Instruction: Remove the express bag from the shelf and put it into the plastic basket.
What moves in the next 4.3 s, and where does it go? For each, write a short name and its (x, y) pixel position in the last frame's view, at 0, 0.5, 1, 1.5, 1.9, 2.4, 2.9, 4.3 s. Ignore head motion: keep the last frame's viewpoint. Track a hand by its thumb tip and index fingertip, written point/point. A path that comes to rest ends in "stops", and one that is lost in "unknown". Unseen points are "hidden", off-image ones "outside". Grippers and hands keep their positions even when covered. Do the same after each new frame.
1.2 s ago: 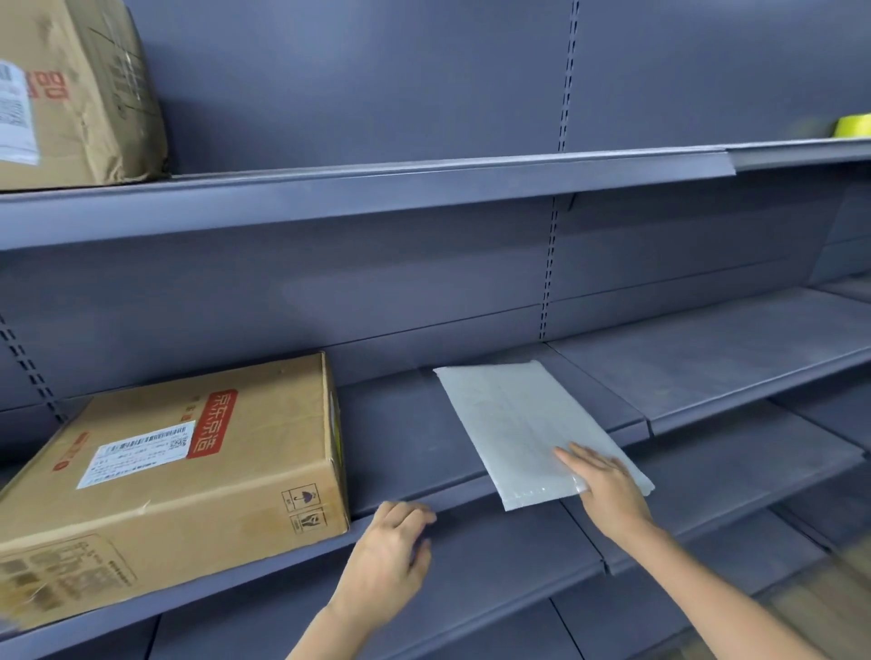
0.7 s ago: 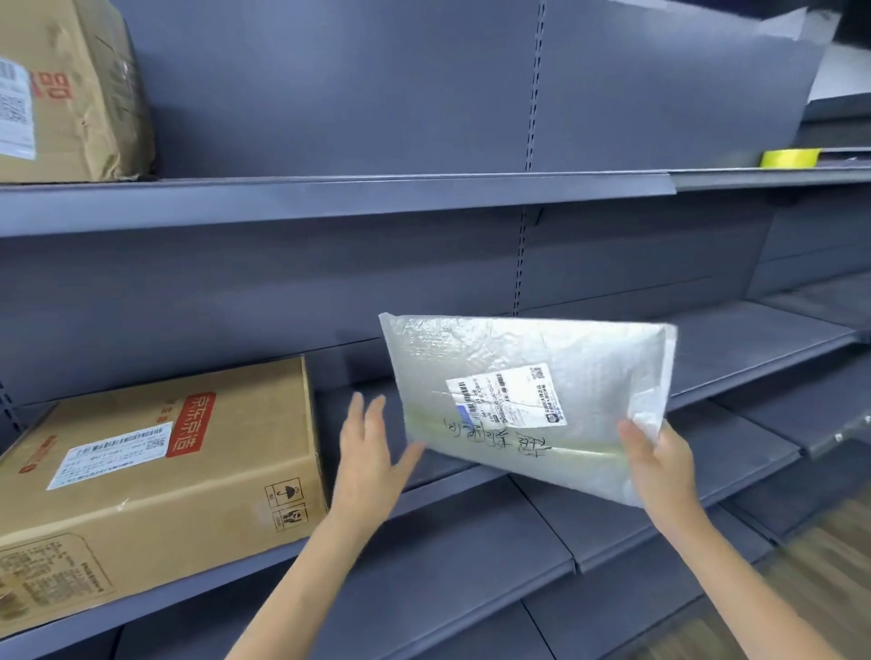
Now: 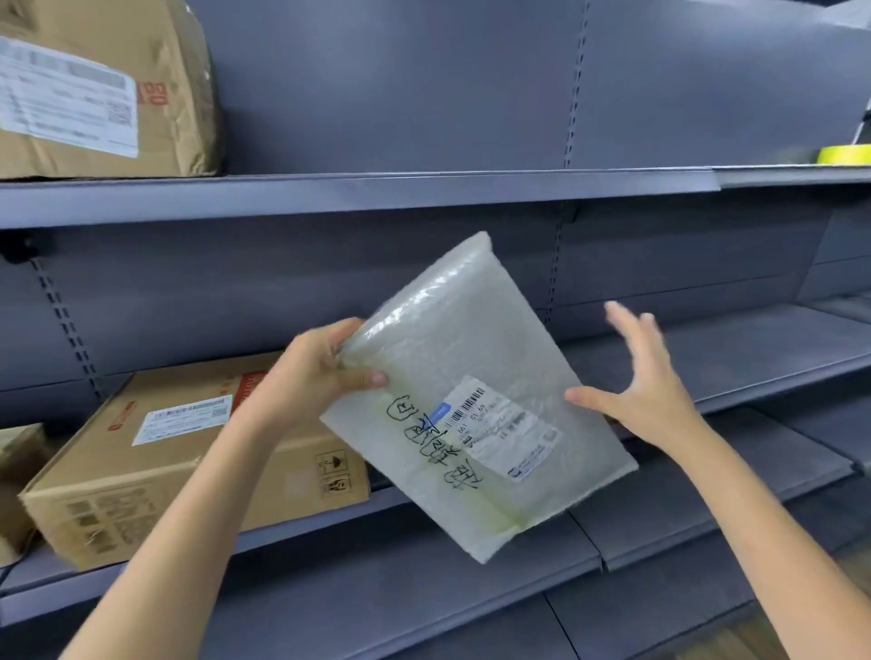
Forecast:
white plastic express bag: (476, 401) (420, 342) (160, 503) outside outside outside outside outside
left hand: (390, 381)/(392, 350) (277, 408)/(127, 375) outside outside outside outside outside outside
right hand: (560, 394)/(596, 305) (474, 388)/(451, 369) (403, 465)/(368, 448) outside outside outside outside outside

